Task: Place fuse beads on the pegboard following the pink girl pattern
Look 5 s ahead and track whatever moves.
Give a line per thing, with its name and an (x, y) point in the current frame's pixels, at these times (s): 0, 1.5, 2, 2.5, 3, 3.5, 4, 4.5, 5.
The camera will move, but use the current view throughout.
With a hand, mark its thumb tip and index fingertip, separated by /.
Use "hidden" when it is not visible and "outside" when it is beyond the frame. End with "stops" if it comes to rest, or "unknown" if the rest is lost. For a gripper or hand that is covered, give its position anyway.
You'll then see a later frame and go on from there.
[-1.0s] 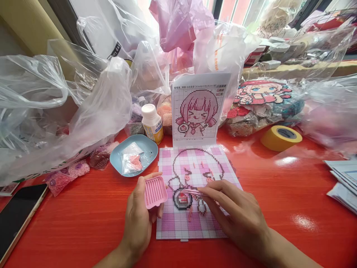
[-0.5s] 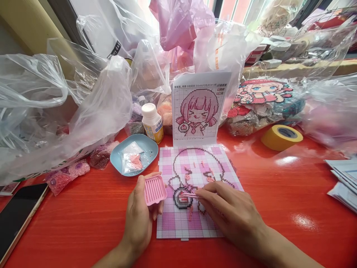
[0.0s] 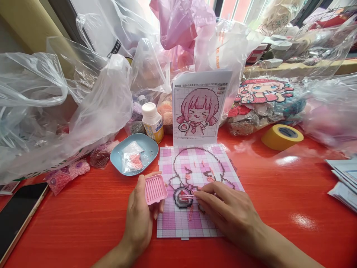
pink ridged bead tray: (156, 189) (182, 203) (182, 204) (161, 193) (154, 187) stops
pink curved tweezers: (194, 197) (192, 208) (193, 209) (196, 200) (195, 197) (195, 197) (194, 196) (195, 195) (193, 192)
left hand: (148, 173)/(160, 180) (170, 191)/(184, 180) (171, 191)/(184, 180) (148, 177)/(165, 177) (143, 172)/(159, 178) (146, 173)/(160, 178) (146, 173)/(161, 181) (145, 173)/(160, 178) (146, 174)/(161, 178)
right hand: (204, 198)/(196, 196) (204, 210)/(195, 206) (205, 210)/(194, 206) (209, 201)/(200, 197) (204, 199)/(195, 196) (203, 200)/(195, 197) (203, 200)/(195, 195) (206, 199)/(196, 193) (209, 198)/(194, 189)

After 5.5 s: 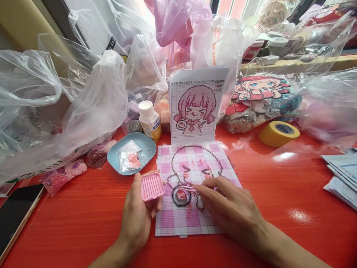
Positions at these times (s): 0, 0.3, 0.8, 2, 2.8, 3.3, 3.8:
pink curved tweezers: (193, 188) (199, 185) (200, 185) (200, 188) hidden hidden (232, 154)
right hand: (207, 193)/(195, 187) (207, 188)/(202, 184) stops

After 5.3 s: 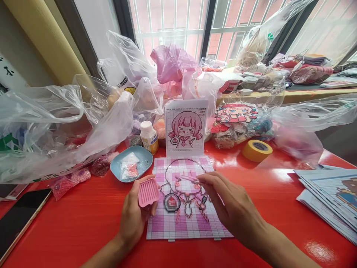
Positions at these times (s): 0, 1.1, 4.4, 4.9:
pink ridged bead tray: (148, 192) (173, 211) (149, 194) (143, 186)
pink curved tweezers: (195, 179) (183, 217) (204, 205) (215, 171)
left hand: (142, 179)/(155, 177) (162, 194)/(184, 193) (148, 177)/(158, 182) (140, 175)/(149, 177)
right hand: (206, 187)/(198, 181) (188, 216)/(182, 215) (211, 202)/(208, 199) (217, 175)/(213, 171)

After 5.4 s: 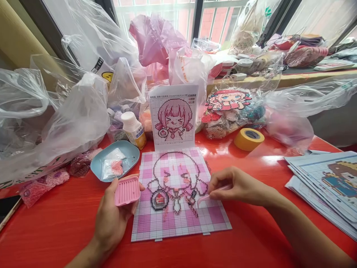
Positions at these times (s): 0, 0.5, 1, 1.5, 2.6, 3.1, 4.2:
pink curved tweezers: (215, 193) (215, 199) (210, 189) (207, 188) (194, 188) (208, 181) (198, 181)
right hand: (210, 197)/(211, 198) (214, 204)/(210, 205) (207, 192)/(207, 197) (206, 188)/(202, 193) (197, 190)/(189, 189) (204, 180)/(206, 190) (200, 182)/(193, 183)

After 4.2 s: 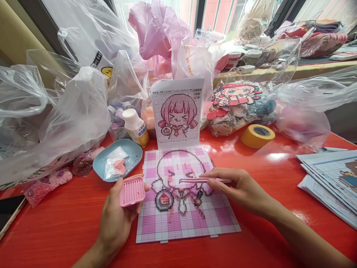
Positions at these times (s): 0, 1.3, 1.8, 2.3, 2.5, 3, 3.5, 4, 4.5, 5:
pink ridged bead tray: (132, 191) (132, 191) (156, 205) (130, 192) stops
pink curved tweezers: (205, 180) (208, 163) (220, 159) (202, 183) (196, 178) (193, 178) (193, 179) (193, 181) (192, 181) (192, 178)
left hand: (127, 177)/(140, 180) (127, 177)/(142, 182) (144, 188)/(162, 183) (125, 178)/(142, 182) (126, 176)/(142, 184) (123, 177)/(143, 187) stops
right hand: (207, 182)/(198, 182) (218, 165)/(212, 170) (219, 169)/(210, 161) (204, 184)/(195, 183) (203, 183)/(194, 179) (203, 186)/(194, 178) (206, 186)/(195, 179) (206, 185)/(197, 180) (205, 185)/(195, 179) (205, 184)/(195, 177)

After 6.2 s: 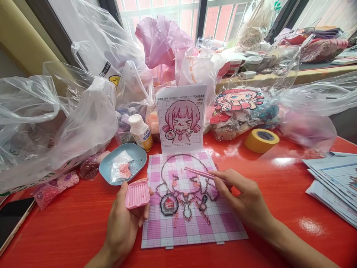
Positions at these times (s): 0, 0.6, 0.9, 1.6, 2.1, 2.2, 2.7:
pink curved tweezers: (206, 174) (213, 172) (218, 172) (219, 172) (227, 171) (228, 172) (226, 179)
right hand: (216, 180)/(208, 175) (223, 176)/(214, 172) (227, 174)/(221, 175) (227, 172)/(223, 177) (238, 169)/(240, 182) (241, 169)/(243, 183) (238, 173)/(242, 186)

